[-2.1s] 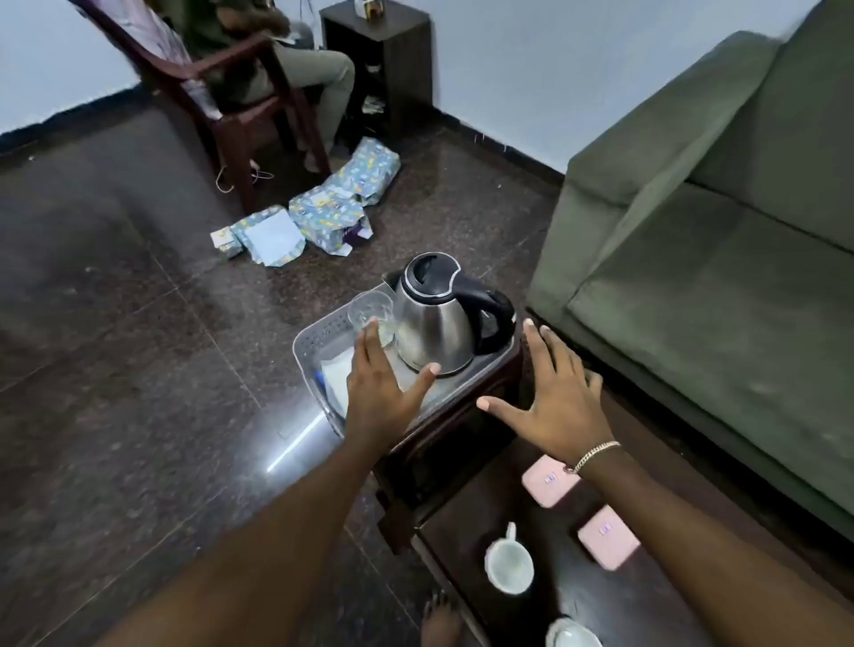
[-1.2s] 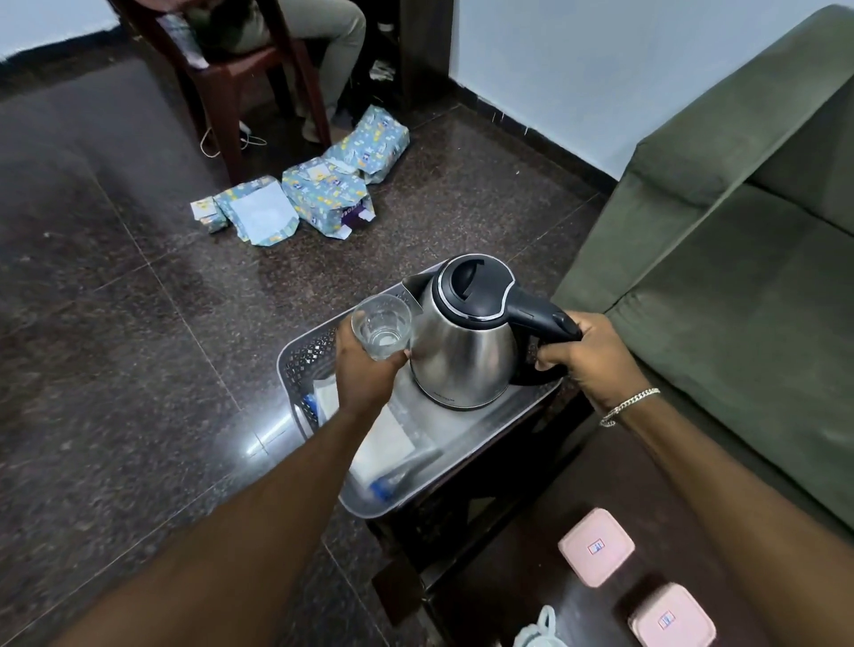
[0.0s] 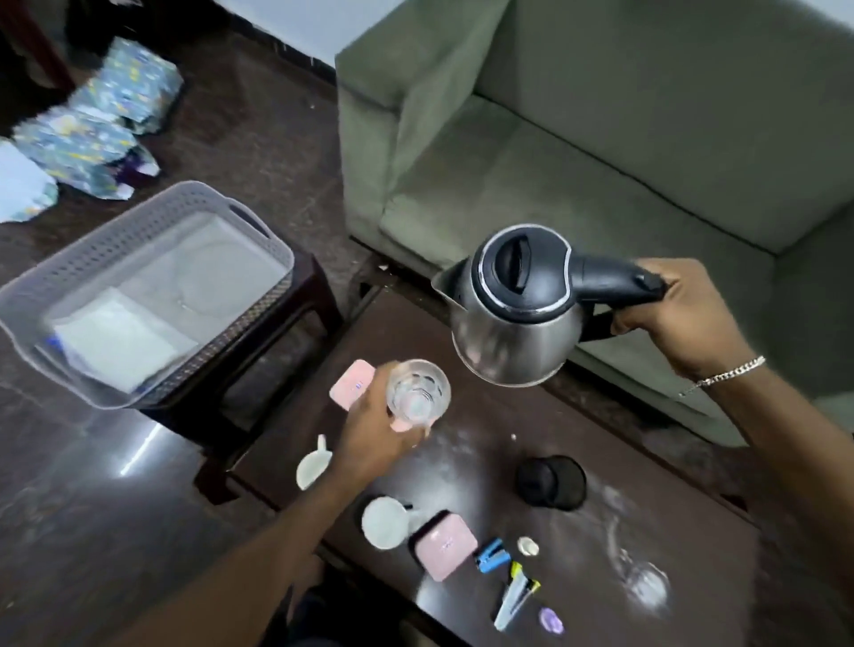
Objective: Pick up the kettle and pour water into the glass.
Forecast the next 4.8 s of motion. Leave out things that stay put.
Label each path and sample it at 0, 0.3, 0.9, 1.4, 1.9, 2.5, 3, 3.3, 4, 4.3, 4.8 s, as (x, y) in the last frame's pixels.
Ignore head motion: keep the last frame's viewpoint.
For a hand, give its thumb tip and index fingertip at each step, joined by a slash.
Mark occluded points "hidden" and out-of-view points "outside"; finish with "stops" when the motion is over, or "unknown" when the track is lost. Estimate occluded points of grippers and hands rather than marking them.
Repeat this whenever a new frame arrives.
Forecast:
steel electric kettle: (518, 306) (583, 392) (599, 426) (594, 424) (597, 427) (606, 424) (603, 426) (603, 421) (608, 417) (611, 403) (536, 369)
clear drinking glass: (418, 394) (481, 441) stops
left hand: (422, 433)/(410, 372) (483, 479)/(474, 421) (482, 485)/(480, 437) (484, 485)/(476, 433) (486, 488)/(477, 434) (488, 489)/(478, 436) (487, 488)/(475, 433) (487, 488)/(477, 434) (493, 489)/(480, 431) (516, 489)/(467, 399) (519, 424)/(475, 320)
right hand: (613, 332)/(606, 306) (647, 389)/(678, 385) (649, 424)/(649, 415) (641, 427)/(637, 414) (640, 429)/(636, 413) (646, 427)/(642, 412) (648, 422)/(646, 410) (661, 405)/(662, 401) (669, 407)/(686, 399) (701, 409)/(707, 396) (628, 387)/(627, 373)

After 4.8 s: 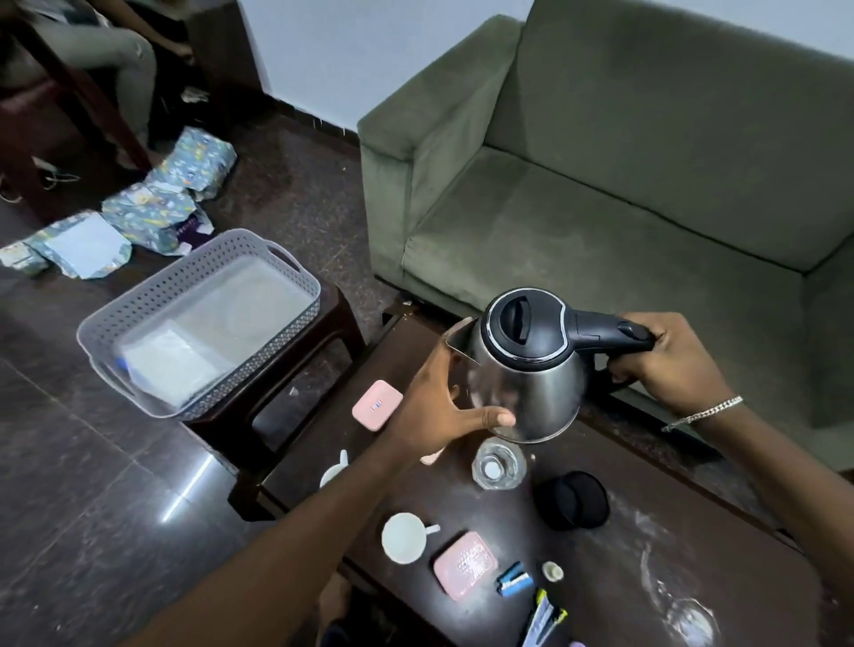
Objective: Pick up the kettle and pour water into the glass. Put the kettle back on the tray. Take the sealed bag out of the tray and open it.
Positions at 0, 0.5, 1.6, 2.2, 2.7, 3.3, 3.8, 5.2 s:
steel electric kettle: (527, 364) (403, 299) (227, 242) (223, 248) (237, 273) (241, 281) stops
clear zip bag with blue seal: (168, 365) (168, 365) (168, 365) (168, 365) (168, 365) (168, 365) (158, 351) (520, 362)
white tissue paper: (167, 367) (167, 367) (167, 367) (167, 367) (167, 367) (167, 367) (158, 349) (515, 367)
left hand: (513, 415)/(471, 324) (376, 334)/(339, 264) (193, 265)/(167, 219) (186, 274)/(163, 230) (203, 295)/(183, 250) (169, 362)/(152, 318) (162, 335)/(149, 341) (506, 342)/(519, 354)
right hand: (615, 377)/(612, 363) (478, 305)/(471, 292) (259, 246)/(274, 236) (257, 257)/(270, 246) (271, 282)/(279, 270) (245, 283)/(241, 233) (161, 387)/(180, 342) (526, 360)/(538, 327)

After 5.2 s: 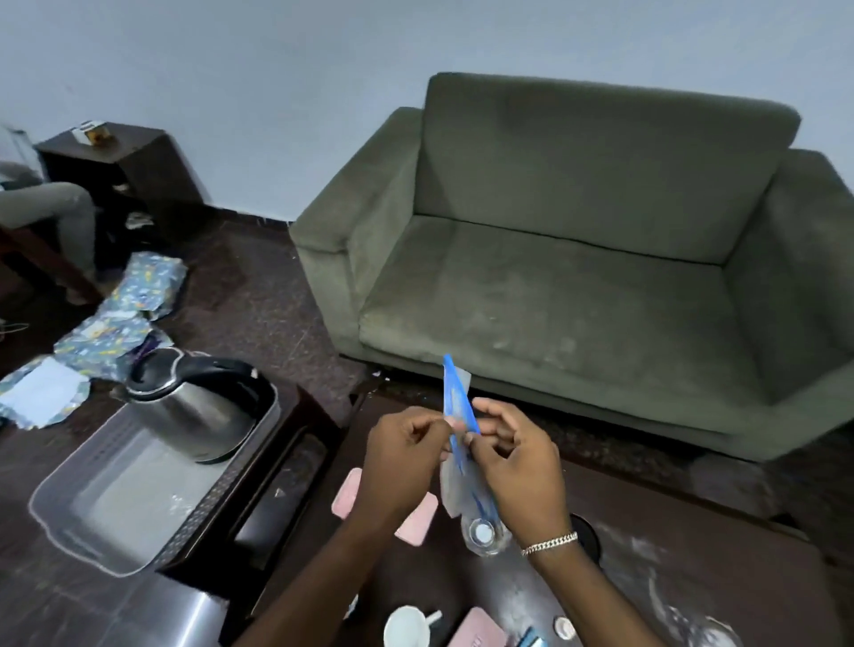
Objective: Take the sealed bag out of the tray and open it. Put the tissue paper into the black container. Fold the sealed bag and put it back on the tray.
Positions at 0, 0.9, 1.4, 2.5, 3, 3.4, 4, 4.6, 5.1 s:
clear zip bag with blue seal: (462, 440) (607, 444) (522, 416) (513, 471) (523, 479) (530, 439) (544, 440) (541, 455) (542, 489)
white tissue paper: (458, 447) (562, 426) (516, 411) (613, 550) (579, 540) (581, 543) stops
left hand: (448, 421)/(461, 431) (581, 514)/(620, 462) (511, 421)/(506, 398) (471, 463)/(484, 439) (483, 471)/(493, 444) (503, 424)/(490, 404) (499, 461)/(478, 393) (490, 456)/(500, 427) (529, 446)/(525, 447)
right hand: (468, 436)/(468, 405) (585, 454)/(584, 437) (512, 430)/(519, 384) (650, 559)/(632, 549) (598, 525)/(620, 509) (535, 493)/(544, 490) (571, 461)/(631, 413) (595, 470)/(588, 447) (532, 494)/(529, 420)

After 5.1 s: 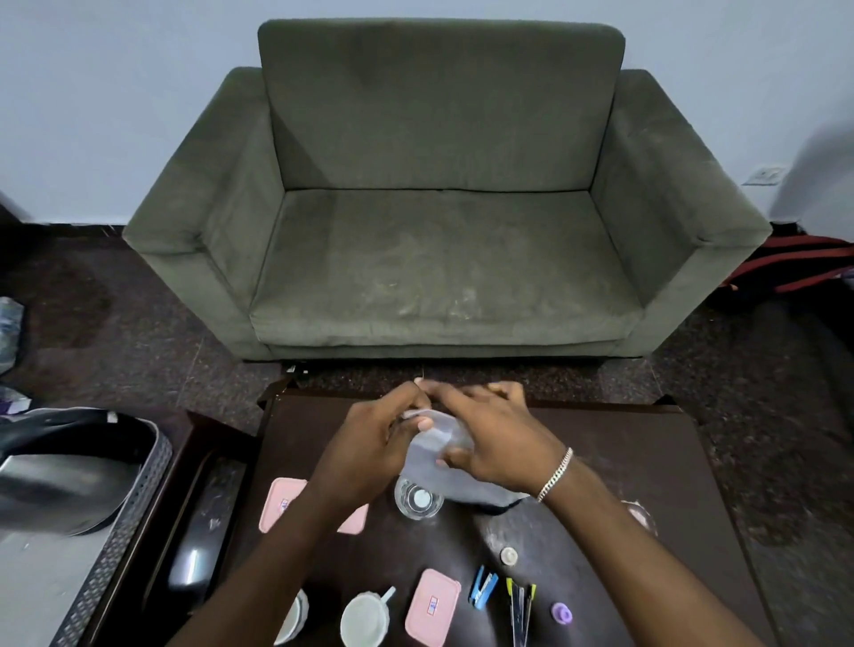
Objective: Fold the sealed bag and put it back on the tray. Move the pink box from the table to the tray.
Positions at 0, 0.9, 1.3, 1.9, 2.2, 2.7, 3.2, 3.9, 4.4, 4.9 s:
clear zip bag with blue seal: (440, 454) (356, 450) (215, 478) outside (1, 617) outside (4, 612) outside stops
small pink box: (280, 503) (280, 503) (280, 503) (280, 503) (280, 503) (280, 503) (280, 503) (280, 503) (284, 507) (298, 506)
small pink box: (355, 520) (355, 520) (355, 520) (355, 520) (355, 520) (355, 520) (355, 520) (355, 520) (345, 504) (347, 506)
left hand: (424, 413)/(420, 415) (321, 481)/(327, 406) (153, 517)/(167, 468) outside outside outside/(10, 562) outside/(4, 561) (58, 598)/(56, 516) (259, 552)/(275, 473) (278, 541)/(299, 473)
right hand: (440, 457)/(423, 386) (395, 431)/(374, 424) (278, 458)/(254, 435) (36, 613)/(29, 612) (44, 610)/(53, 595) (15, 637)/(18, 628) (31, 624)/(33, 616) (93, 563)/(106, 521) (330, 530)/(335, 481) (346, 530)/(346, 471)

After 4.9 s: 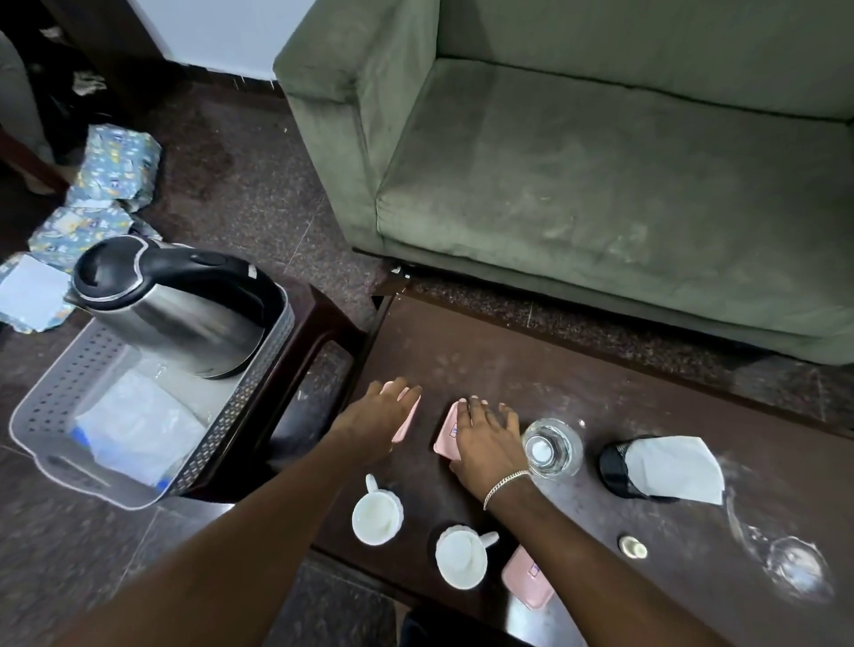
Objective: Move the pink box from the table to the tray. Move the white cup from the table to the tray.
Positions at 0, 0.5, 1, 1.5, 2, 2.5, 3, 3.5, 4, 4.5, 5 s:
small pink box: (403, 415) (334, 418) (99, 421) (137, 429) (136, 438) (130, 432) stops
small pink box: (451, 431) (382, 430) (155, 438) (157, 445) (155, 460) (167, 450) stops
white cup: (378, 516) (378, 516) (378, 516) (378, 516) (378, 516) (378, 516) (378, 516) (383, 511) (328, 489) (102, 387) (102, 350)
white cup: (462, 556) (462, 556) (462, 556) (462, 556) (462, 556) (462, 556) (462, 556) (454, 558) (387, 514) (168, 394) (186, 391)
left hand: (384, 445)/(414, 384) (313, 455)/(345, 381) (73, 460)/(116, 377) (108, 460)/(161, 392) (112, 475)/(169, 403) (125, 471)/(168, 380) (342, 536)/(355, 447) (392, 554)/(392, 504) (320, 517)/(340, 470) (92, 424)/(92, 363) (88, 381)/(94, 329)
right hand: (455, 459)/(465, 397) (372, 465)/(387, 387) (132, 481)/(160, 394) (133, 448)/(179, 404) (140, 483)/(175, 420) (150, 471)/(180, 394) (399, 515)/(403, 470) (445, 591)/(443, 523) (399, 542)/(370, 489) (193, 422)/(152, 361) (194, 402)/(165, 368)

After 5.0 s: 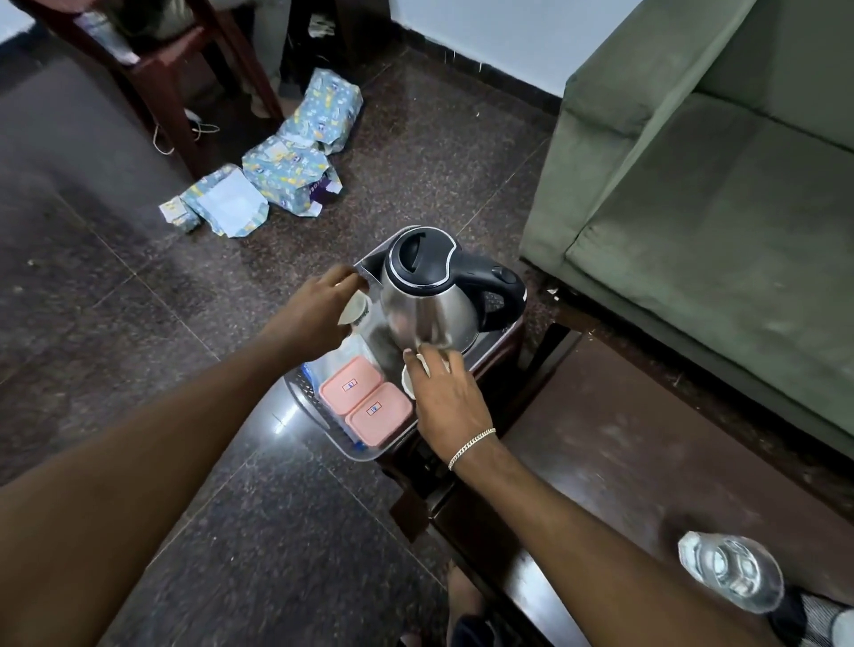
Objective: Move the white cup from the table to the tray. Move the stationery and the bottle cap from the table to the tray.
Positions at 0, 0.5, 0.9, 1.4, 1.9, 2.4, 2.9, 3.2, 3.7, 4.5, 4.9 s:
small pink box: outside outside outside outside outside outside (662, 645) (534, 522) (322, 350) (329, 348) (331, 351)
yellow-tipped stapler: outside outside outside outside outside outside outside (602, 582) (378, 399) (385, 399) (362, 413)
left hand: (346, 336)/(362, 292) (348, 332)/(379, 291) (346, 336)/(369, 274) (450, 410)/(448, 376) outside/(701, 612) outside outside/(680, 619) (550, 570)/(554, 490) (325, 386)/(337, 328) (334, 364)/(339, 323) (345, 369)/(336, 336)
right hand: (430, 391)/(412, 349) (415, 393)/(408, 358) (419, 397)/(403, 358) (518, 485)/(514, 441) outside outside outside (603, 614)/(614, 575) (365, 408)/(376, 366) (354, 412)/(366, 394) (379, 419)/(384, 390)

